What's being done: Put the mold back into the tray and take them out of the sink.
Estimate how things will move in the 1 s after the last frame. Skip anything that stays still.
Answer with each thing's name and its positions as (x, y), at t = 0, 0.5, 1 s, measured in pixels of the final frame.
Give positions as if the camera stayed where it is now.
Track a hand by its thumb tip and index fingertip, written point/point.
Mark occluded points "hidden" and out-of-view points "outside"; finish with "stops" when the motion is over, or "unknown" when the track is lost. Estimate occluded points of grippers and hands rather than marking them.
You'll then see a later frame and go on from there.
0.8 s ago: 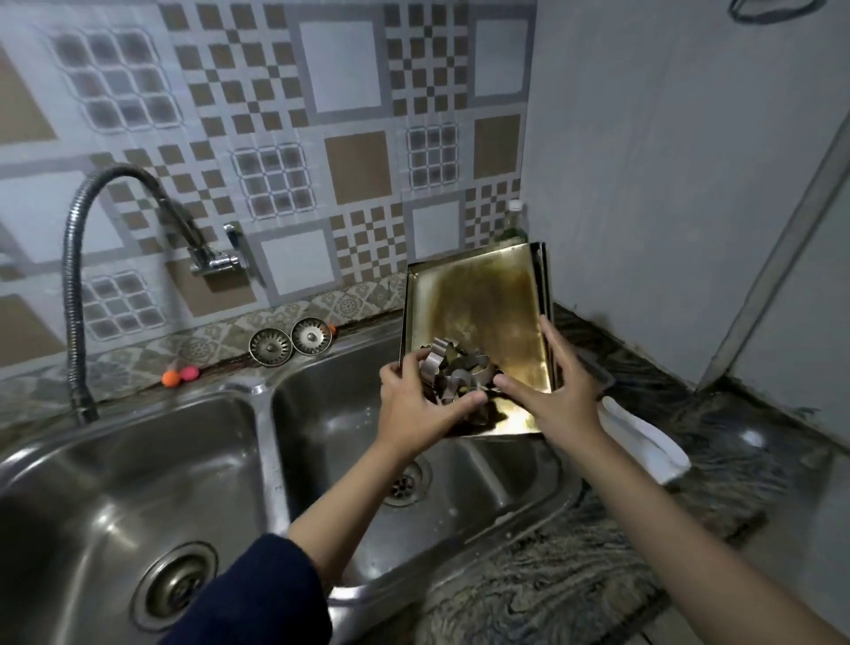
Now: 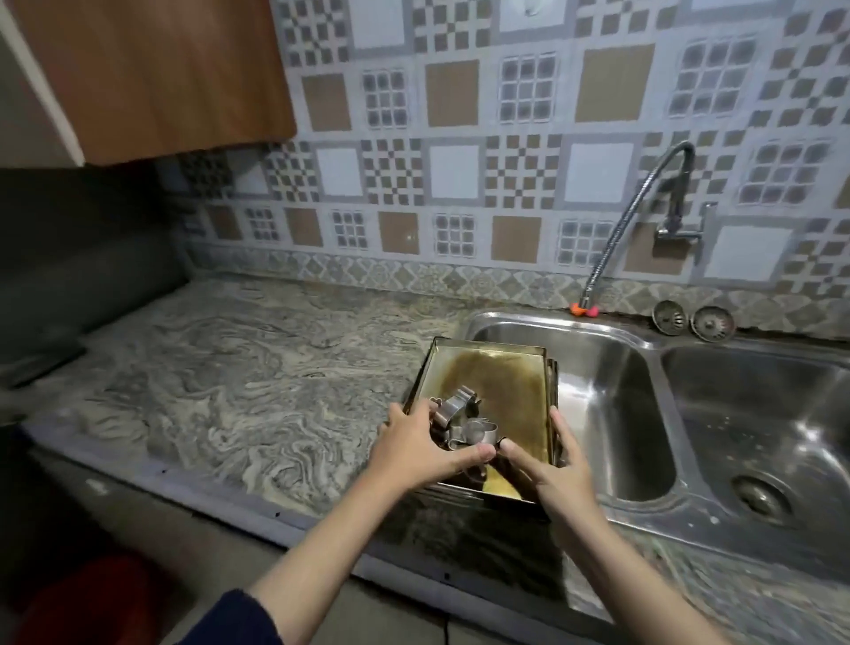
stack of golden metal baking trays: (486, 415) (390, 335) (400, 307)
bunch of metal cookie cutter molds: (464, 423) (378, 339) (391, 310)
left hand: (494, 450)/(442, 409) (391, 347)/(363, 321) (399, 314)/(376, 301)
right hand: (500, 446)/(544, 399) (402, 349)/(438, 326) (407, 316)/(438, 304)

